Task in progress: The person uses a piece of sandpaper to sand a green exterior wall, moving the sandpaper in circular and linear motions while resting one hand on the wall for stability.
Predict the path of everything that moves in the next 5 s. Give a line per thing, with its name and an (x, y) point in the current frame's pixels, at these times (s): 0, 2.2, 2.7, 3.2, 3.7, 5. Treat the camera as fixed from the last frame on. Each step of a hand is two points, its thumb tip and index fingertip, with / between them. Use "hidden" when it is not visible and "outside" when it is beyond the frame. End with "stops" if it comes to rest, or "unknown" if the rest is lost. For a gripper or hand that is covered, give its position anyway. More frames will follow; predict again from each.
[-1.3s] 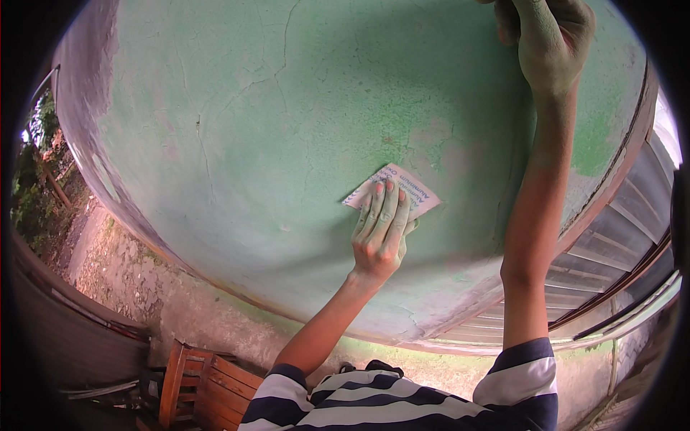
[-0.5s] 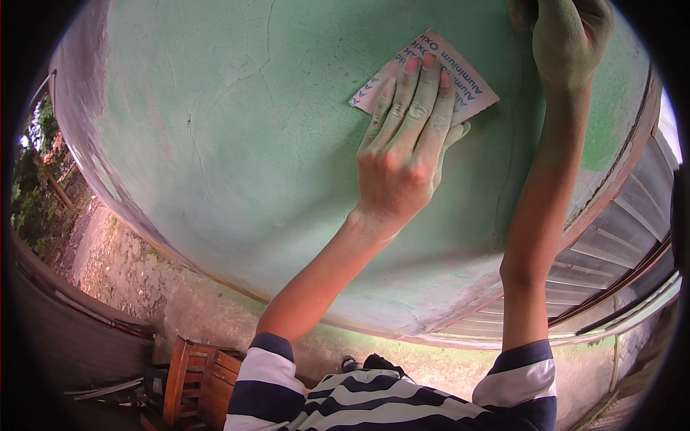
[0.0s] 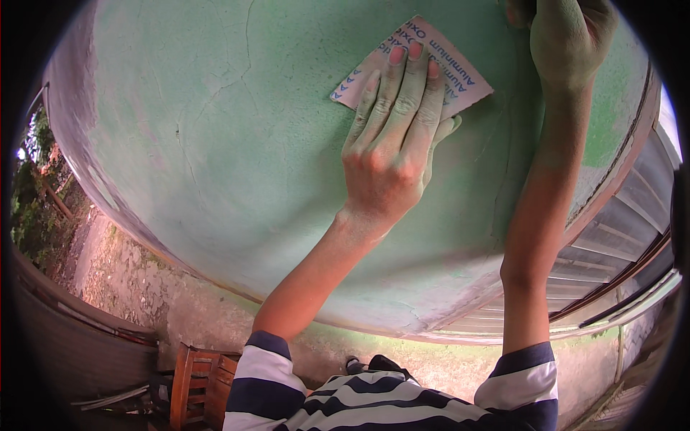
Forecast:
piece of sandpaper with blue print: (413, 73) (415, 171) (424, 175) (426, 178) (415, 170) (421, 96)
left hand: (447, 128)/(441, 84) (430, 188)/(426, 157) (441, 195)/(438, 163) (443, 199)/(443, 167) (434, 195)/(430, 163) (458, 141)/(446, 94)

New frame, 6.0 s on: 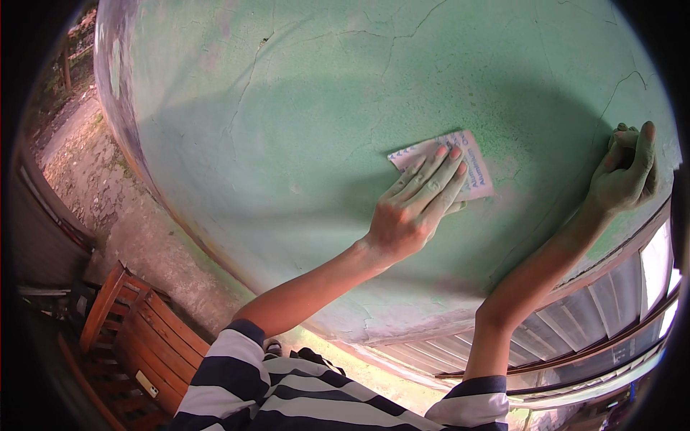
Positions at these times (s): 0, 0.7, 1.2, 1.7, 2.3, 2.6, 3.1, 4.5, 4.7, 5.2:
piece of sandpaper with blue print: (445, 166) (449, 140) (450, 139) (420, 219) (446, 136) (436, 147) (429, 169) (426, 214) (460, 132) (453, 122)
left hand: (452, 203)/(458, 165) (457, 189)/(462, 151) (460, 191)/(466, 151) (423, 247)/(432, 222) (454, 178)/(464, 136) (443, 185)/(453, 147) (436, 206)/(443, 171) (437, 239)/(445, 212) (469, 185)/(478, 143) (462, 181)/(469, 141)
right hand: (645, 127)/(621, 125) (642, 130)/(619, 130) (645, 133)/(621, 132) (644, 129)/(619, 130) (645, 134)/(617, 134) (644, 130)/(617, 130) (645, 130)/(618, 129) (646, 130)/(621, 126) (646, 134)/(622, 126) (647, 141)/(629, 126)

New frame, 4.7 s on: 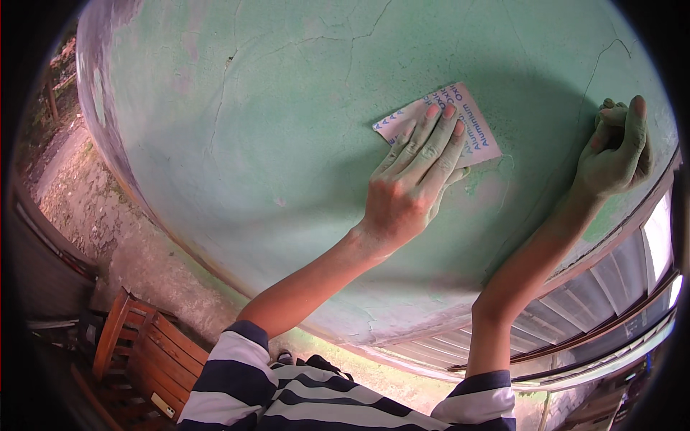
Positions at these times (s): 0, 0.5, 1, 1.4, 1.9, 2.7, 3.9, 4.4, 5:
piece of sandpaper with blue print: (440, 127) (432, 117) (435, 165) (414, 209) (383, 218) (405, 115) (380, 179) (407, 133) (409, 186)
left hand: (455, 180)/(459, 136) (447, 176)/(449, 136) (441, 207)/(449, 175) (421, 225)/(429, 204) (389, 238)/(391, 213) (414, 164)/(412, 123) (391, 215)/(384, 182) (417, 175)/(417, 139) (417, 217)/(419, 188)
right hand: (636, 108)/(609, 102) (637, 115)/(616, 101) (642, 120)/(613, 113) (597, 169)/(569, 169) (493, 278)/(478, 285) (484, 292)/(472, 293) (487, 298)/(471, 299) (490, 301)/(470, 301) (487, 296)/(469, 296)

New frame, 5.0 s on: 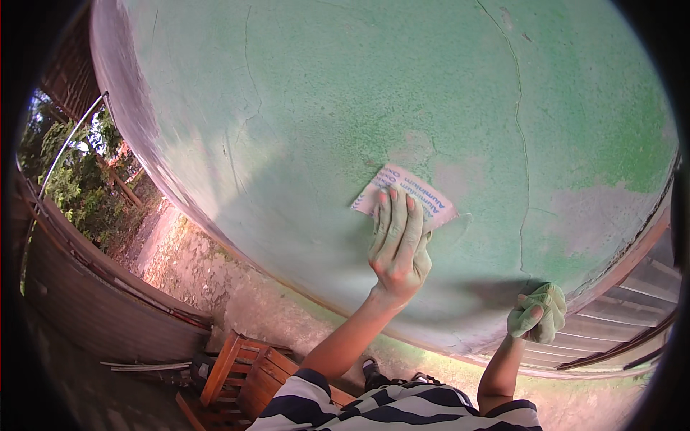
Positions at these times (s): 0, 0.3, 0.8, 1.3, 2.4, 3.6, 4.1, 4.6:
piece of sandpaper with blue print: (403, 199) (386, 148) (372, 133) (353, 139) (412, 62) (420, 233) (412, 233) (427, 245)
left hand: (425, 228)/(414, 198) (414, 194)/(399, 157) (394, 171)/(377, 130) (372, 175)/(351, 136) (413, 124)/(435, 79) (410, 248)/(432, 235) (405, 252)/(423, 236) (422, 262)/(439, 246)
right hand: (538, 301)/(523, 302) (539, 298)/(525, 300) (534, 296)/(522, 299) (536, 295)/(523, 298) (499, 262)/(483, 287) (479, 256)/(468, 279) (484, 255)/(473, 279) (503, 288)/(488, 296)

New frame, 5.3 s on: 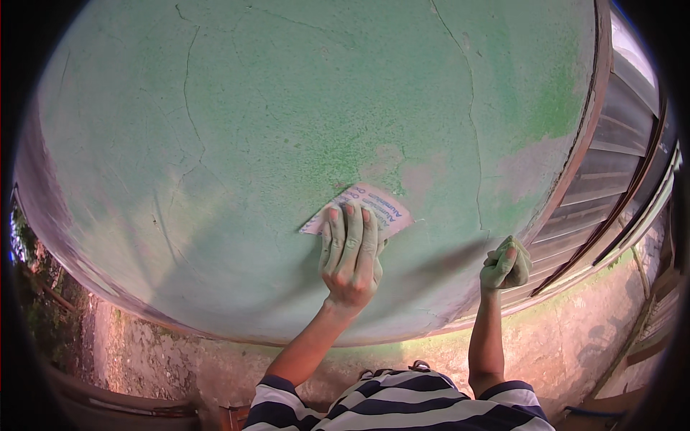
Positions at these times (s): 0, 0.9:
piece of sandpaper with blue print: (356, 212) (368, 256)
left hand: (370, 243)/(361, 216) (384, 261)/(365, 247)

